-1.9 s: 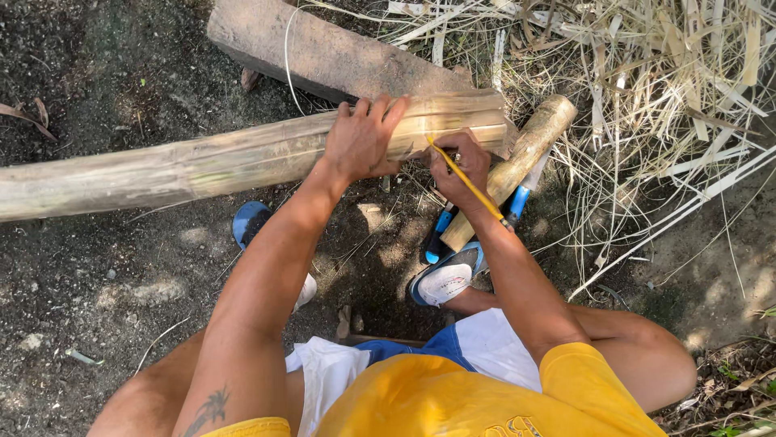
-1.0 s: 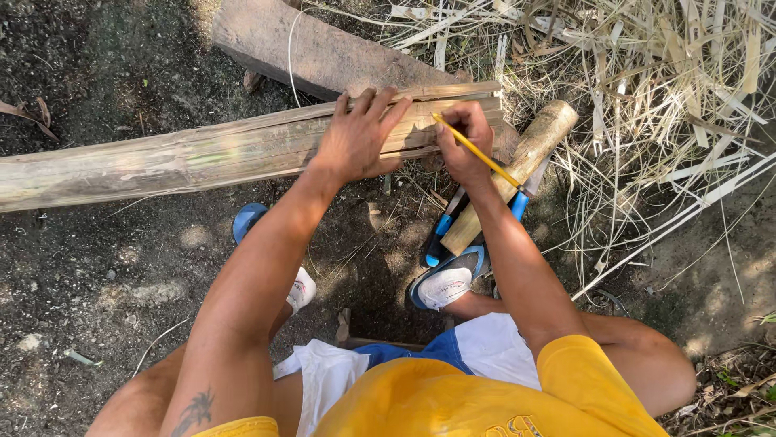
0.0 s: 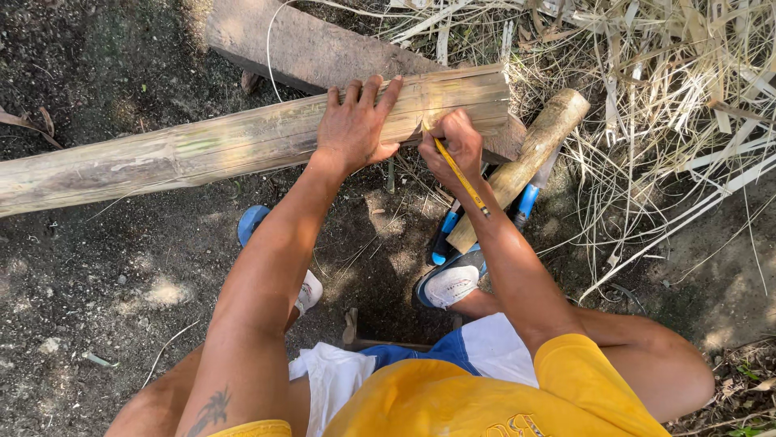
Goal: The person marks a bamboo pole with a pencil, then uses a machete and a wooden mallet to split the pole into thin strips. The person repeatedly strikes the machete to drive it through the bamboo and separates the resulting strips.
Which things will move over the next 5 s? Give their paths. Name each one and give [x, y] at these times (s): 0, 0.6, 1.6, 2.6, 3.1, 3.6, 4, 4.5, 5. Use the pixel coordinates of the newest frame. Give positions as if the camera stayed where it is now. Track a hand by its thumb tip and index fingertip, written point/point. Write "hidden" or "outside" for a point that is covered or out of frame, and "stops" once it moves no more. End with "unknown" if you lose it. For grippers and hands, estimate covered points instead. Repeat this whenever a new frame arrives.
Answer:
long bamboo pole: [255, 141] [239, 157] [282, 200] [349, 191] [356, 173] [370, 170] [349, 185] [327, 187] [291, 176]
yellow pencil: [460, 174] [471, 166] [554, 144] [372, 236] stops
pointed machete with blue-black handle: [450, 221] [450, 221] [450, 221] [450, 221] [466, 176] [458, 178] [458, 182] [429, 248] [546, 187]
left hand: [392, 153]/[396, 78] [379, 170]/[376, 90] [427, 145]/[415, 38] [433, 151]/[458, 124] [428, 149]/[458, 123] [417, 173]/[436, 156] [375, 171]/[415, 145] [344, 168]/[379, 122] [345, 144]/[343, 81]
right hand: [428, 134]/[440, 136] [438, 125]/[446, 119] [470, 122]/[462, 115] [400, 215]/[407, 218] [426, 201]/[425, 194] [414, 209]/[411, 207] [411, 210]/[410, 205] [415, 233]/[423, 216] [444, 155]/[450, 156]

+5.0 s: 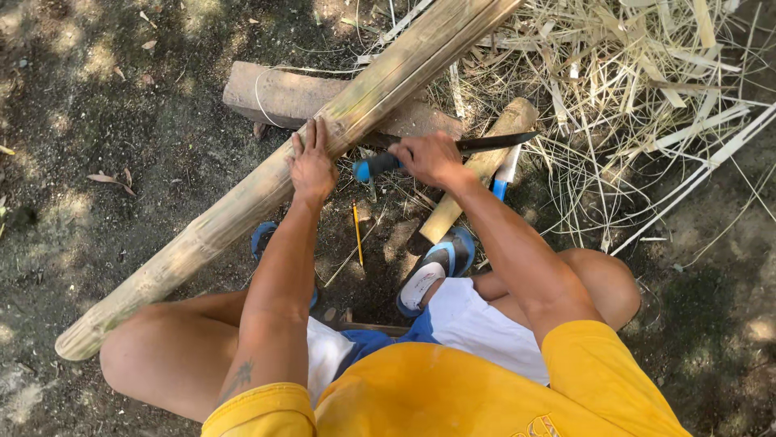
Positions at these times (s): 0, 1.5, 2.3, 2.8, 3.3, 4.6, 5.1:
wooden log mallet: [483, 168] [483, 145] [440, 103] [329, 164] [275, 211] [455, 98] [353, 169]
pointed machete with blue-black handle: [455, 147] [351, 23] [165, 145] [110, 132] [112, 188] hidden hidden
left hand: [329, 166]/[318, 119] [363, 111]/[346, 105] [214, 132]/[222, 130] [221, 97]/[215, 96] [150, 91]/[161, 108] unknown
right hand: [390, 151]/[403, 156] [456, 170]/[465, 178] [425, 156]/[473, 110] [350, 198]/[365, 149] [291, 242]/[300, 194] [466, 122]/[477, 94] [381, 202]/[392, 170]

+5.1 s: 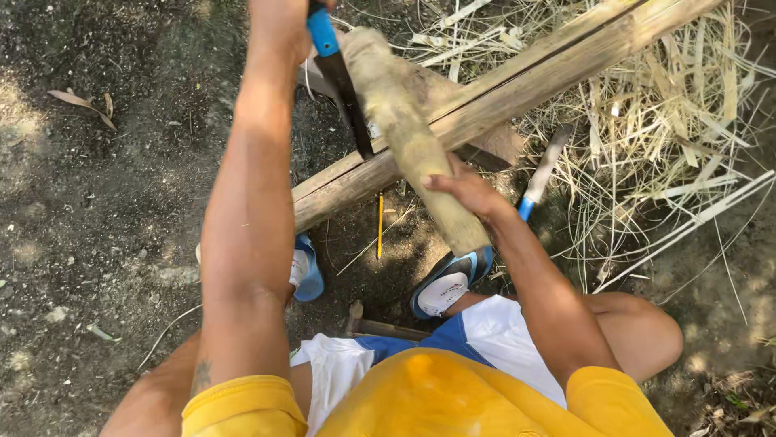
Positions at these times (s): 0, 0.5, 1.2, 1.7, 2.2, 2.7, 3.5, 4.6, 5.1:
wooden log mallet: [412, 140] [337, 156] [295, 184] [460, 35] [326, 100] [248, 177] [217, 262] [644, 194] [603, 198]
pointed machete with blue-black handle: hidden [281, 86] [245, 124] [152, 162] [126, 164] [137, 164] [131, 165] [620, 177] [536, 171]
right hand: [427, 181]/[434, 148] [362, 186]/[368, 165] [335, 199]/[346, 173] [447, 56]/[449, 55] [365, 138]/[377, 117] [296, 198]/[301, 185] [254, 265]/[258, 253] [571, 204]/[591, 206] [530, 229]/[567, 228]

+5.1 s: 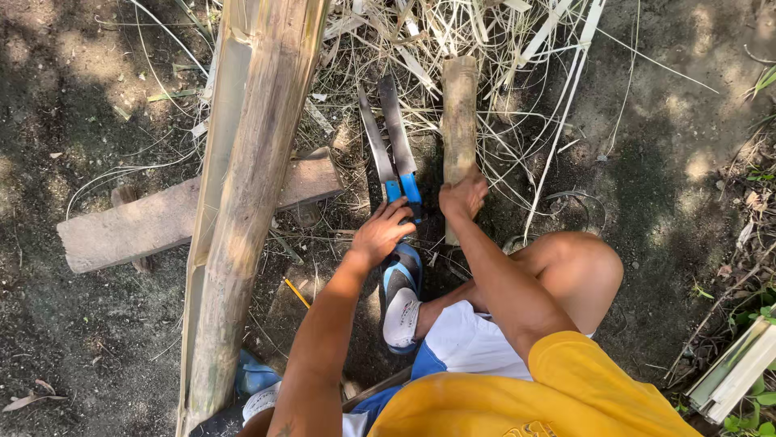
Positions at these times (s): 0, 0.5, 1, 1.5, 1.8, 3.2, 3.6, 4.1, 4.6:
long bamboo pole: [249, 200] [249, 200] [249, 200] [272, 137] [262, 139] [309, 80] [307, 97] [237, 85] [202, 123]
narrow bamboo strip: hidden hidden hidden hidden hidden hidden hidden [322, 128] [347, 108]
wooden log mallet: [460, 140] [447, 155] stops
blunt-tipped machete with blue handle: [401, 152] [407, 150] [305, 139] [157, 257] [170, 218] [290, 178] [319, 191] [349, 174] [358, 214]
left hand: [405, 235]/[411, 231] [385, 242]/[389, 226] [288, 245]/[274, 222] [237, 337]/[163, 320] [245, 297]/[168, 282] [212, 292]/[218, 298] [207, 302]/[223, 286] [167, 261]/[198, 256] [165, 273]/[183, 265]
right hand: [448, 188]/[478, 162] [410, 197]/[424, 181] [311, 212]/[322, 199] [242, 287]/[248, 266] [251, 266]/[263, 248] [298, 222]/[303, 204] [297, 215]/[306, 188] [328, 213]/[336, 190] [355, 203]/[356, 194]

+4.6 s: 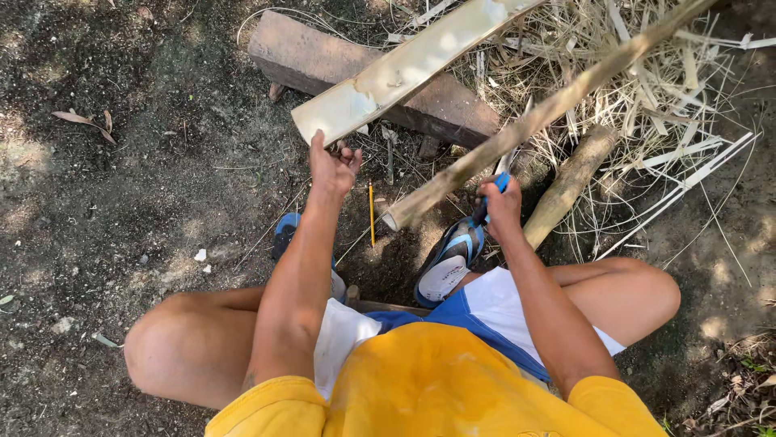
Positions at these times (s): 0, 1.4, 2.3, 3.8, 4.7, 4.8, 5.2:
long bamboo pole: [412, 63] outside outside outside outside outside outside
narrow bamboo strip: [546, 112] [601, 127] stops
blunt-tipped machete with blue handle: [495, 188] [559, 48] [537, 55] [621, 87] [563, 91] [553, 68] [543, 79]
left hand: [319, 134]/[335, 139] outside outside outside outside outside outside
right hand: [484, 185]/[489, 180] [579, 124]/[592, 123] [548, 153]/[561, 135] [663, 148]/[679, 141] [543, 161]/[563, 146] [533, 166]/[558, 114] [534, 147]/[549, 146]

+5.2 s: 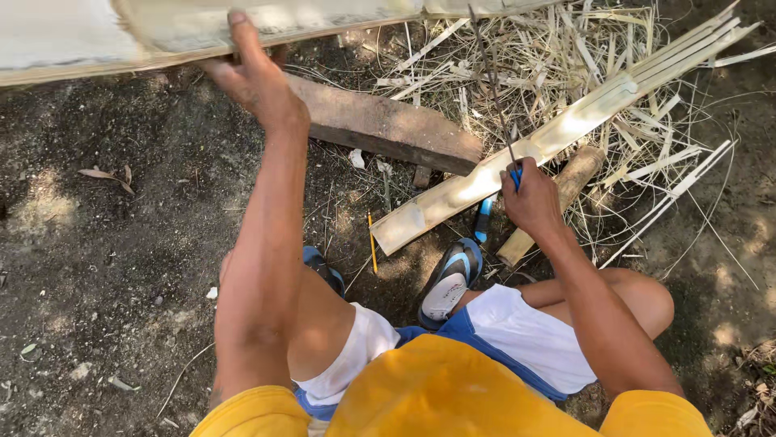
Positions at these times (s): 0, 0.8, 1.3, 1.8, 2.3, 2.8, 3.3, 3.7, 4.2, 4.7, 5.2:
long bamboo pole: [255, 24] [264, 47] [297, 44] [297, 34] [304, 80] [252, 82] [211, 155] [245, 199] [314, 149] [349, 149] [378, 231]
blunt-tipped machete with blue handle: [501, 115] [398, 124] [489, 129] [488, 127] [515, 120] [469, 131] [455, 126] [468, 152] [488, 165] [478, 171] [478, 152]
left hand: [249, 35]/[236, 42] [306, 47]/[302, 49] [319, 54]/[301, 38] [336, 59]/[337, 31] [360, 61]/[334, 50] [304, 83]/[294, 95] [218, 192]/[211, 185] [224, 240]/[228, 235] [353, 181]/[342, 146] [366, 151]/[361, 148] [356, 211]/[331, 222]
right hand: [502, 173]/[515, 171] [455, 192]/[465, 178] [504, 189]/[517, 193] [539, 176]/[548, 169] [543, 179]/[556, 181] [485, 187]/[500, 190] [474, 178]/[488, 172] [459, 195]/[476, 192] [464, 196]/[485, 195] [455, 188]/[474, 185] [560, 188]/[538, 175]

